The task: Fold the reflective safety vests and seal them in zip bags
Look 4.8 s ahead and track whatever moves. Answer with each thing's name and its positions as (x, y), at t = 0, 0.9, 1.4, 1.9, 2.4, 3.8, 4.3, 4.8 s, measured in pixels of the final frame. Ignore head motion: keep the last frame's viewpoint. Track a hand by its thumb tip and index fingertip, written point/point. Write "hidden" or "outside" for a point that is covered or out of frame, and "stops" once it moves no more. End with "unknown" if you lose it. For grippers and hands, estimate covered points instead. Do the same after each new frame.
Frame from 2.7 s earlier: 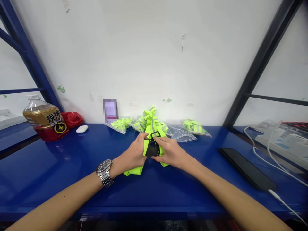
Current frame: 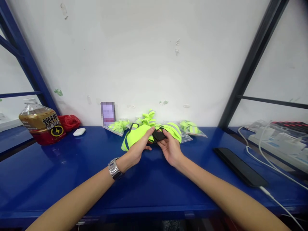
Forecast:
neon yellow reflective strap vest: (151, 133) (151, 134) (152, 134) (151, 135) (149, 135) (146, 140) stops
left hand: (152, 129)/(152, 129) (154, 130)/(156, 129) (156, 136)/(158, 131) (150, 128)/(151, 130) (146, 136)/(146, 136) (160, 169)/(163, 163) (153, 168)/(148, 161) (163, 165)/(166, 149)
right hand: (163, 130)/(163, 130) (157, 133)/(159, 128) (162, 133)/(164, 132) (157, 136)/(159, 134) (162, 137)/(160, 137) (139, 170)/(138, 144) (151, 151)/(144, 140) (149, 159)/(147, 151)

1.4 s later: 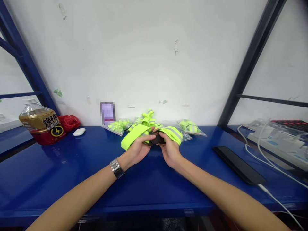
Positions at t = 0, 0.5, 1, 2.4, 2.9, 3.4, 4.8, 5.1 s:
neon yellow reflective strap vest: (151, 133) (150, 134) (148, 134) (146, 139) (148, 139) (146, 138) (145, 141) (148, 141)
left hand: (155, 135)/(157, 130) (149, 128)/(150, 130) (145, 135)/(145, 135) (159, 168)/(162, 161) (152, 167)/(148, 160) (162, 164)/(165, 147) (144, 160)/(152, 152) (145, 155)/(148, 156)
right hand: (161, 132)/(163, 131) (156, 135)/(158, 133) (161, 136)/(160, 136) (138, 169)/(137, 143) (151, 150)/(144, 139) (148, 158)/(147, 150) (151, 162)/(146, 154) (148, 157)/(149, 157)

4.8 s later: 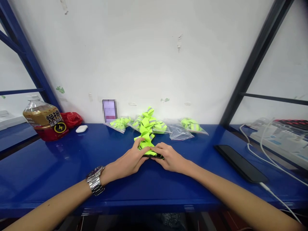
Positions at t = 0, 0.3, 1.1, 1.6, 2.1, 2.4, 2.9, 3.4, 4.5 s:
neon yellow reflective strap vest: (147, 138) (150, 138) (147, 135) (148, 137) (146, 147) stops
left hand: (146, 157)/(154, 149) (147, 152)/(150, 153) (146, 144)/(144, 148) (146, 155)/(145, 149) (146, 147)/(134, 154) (143, 143)/(136, 150) (142, 143)/(148, 140) (148, 171)/(154, 146) (145, 150)/(146, 149)
right hand: (153, 158)/(148, 151) (150, 154)/(151, 154) (150, 149)/(151, 148) (152, 152)/(153, 149) (152, 145)/(152, 144) (148, 160)/(148, 145) (151, 150)/(148, 146) (151, 150)/(149, 146) (151, 145)/(151, 150)

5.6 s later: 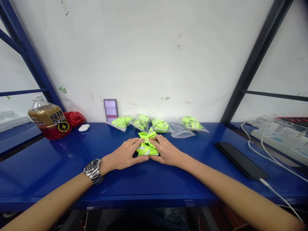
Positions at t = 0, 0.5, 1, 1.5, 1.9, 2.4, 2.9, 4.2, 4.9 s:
neon yellow reflective strap vest: (147, 145) (147, 149) (144, 149) (147, 147) (149, 146) (152, 144) (155, 139) (179, 121) (193, 112)
clear plastic zip bag: (182, 131) (182, 131) (182, 131) (182, 131) (182, 131) (182, 131) (182, 131) (182, 131) (193, 147)
left hand: (144, 156)/(146, 141) (145, 142)/(143, 147) (142, 139)/(143, 138) (148, 156)/(151, 136) (147, 156)/(152, 141) (148, 152)/(153, 133) (149, 146)/(153, 129) (164, 142)/(165, 136) (173, 153)/(181, 154)
right hand: (149, 158)/(147, 142) (150, 141)/(153, 146) (142, 160)/(144, 140) (147, 157)/(146, 139) (149, 156)/(147, 139) (150, 156)/(149, 130) (157, 145)/(150, 135) (178, 119)/(182, 117) (193, 112)/(196, 108)

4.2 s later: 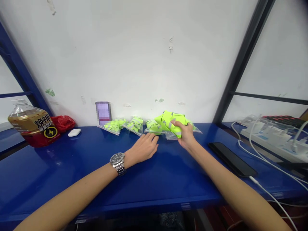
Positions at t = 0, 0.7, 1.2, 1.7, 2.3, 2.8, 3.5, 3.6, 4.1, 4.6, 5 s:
neon yellow reflective strap vest: (172, 123) (185, 114) (177, 119) (168, 127) (166, 129) (165, 129) (163, 131) (163, 131) (161, 135) (157, 140) (155, 140)
clear plastic zip bag: (171, 135) (185, 150) (94, 165) (133, 137) (131, 148) (128, 148) (125, 152) (126, 153) (127, 142) (123, 141) (122, 140)
left hand: (158, 145)/(159, 139) (166, 156)/(175, 157) (129, 165)/(131, 166) (146, 149)/(142, 137) (145, 163)/(151, 134) (143, 164)/(150, 132) (140, 168)/(142, 128) (141, 170)/(143, 130) (147, 154)/(144, 122) (148, 150)/(145, 124) (147, 148)/(146, 125)
right hand: (171, 122)/(175, 119) (185, 114)/(188, 111) (177, 119)/(180, 115) (168, 126)/(170, 122) (165, 129)/(167, 124) (165, 129)/(167, 125) (163, 131)/(166, 128) (163, 132)/(165, 128) (162, 136)/(161, 131) (158, 141)/(155, 135) (157, 143)/(153, 134)

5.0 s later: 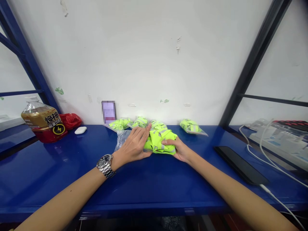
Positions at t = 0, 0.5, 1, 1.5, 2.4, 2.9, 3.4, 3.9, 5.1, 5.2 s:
neon yellow reflective strap vest: (161, 141) (161, 140) (161, 140) (161, 142) (160, 146) (159, 148) (157, 145) (157, 151) (155, 143) (153, 142)
clear plastic zip bag: (130, 140) (131, 137) (136, 134) (137, 138) (137, 142) (136, 143) (140, 140) (140, 142) (148, 138) (146, 138)
left hand: (152, 149)/(152, 125) (156, 157)/(153, 125) (146, 136)/(145, 140) (152, 141)/(153, 144) (158, 153)/(157, 135) (151, 149)/(158, 139) (154, 149)/(154, 134) (154, 151)/(157, 144) (156, 148)/(155, 153) (157, 151)/(157, 156)
right hand: (163, 143)/(159, 135) (161, 144)/(159, 135) (160, 145)/(161, 137) (158, 144)/(159, 138) (155, 147)/(157, 141) (153, 150)/(161, 151) (157, 150)/(163, 152) (154, 158)/(160, 158) (162, 146)/(156, 141) (161, 148)/(157, 144)

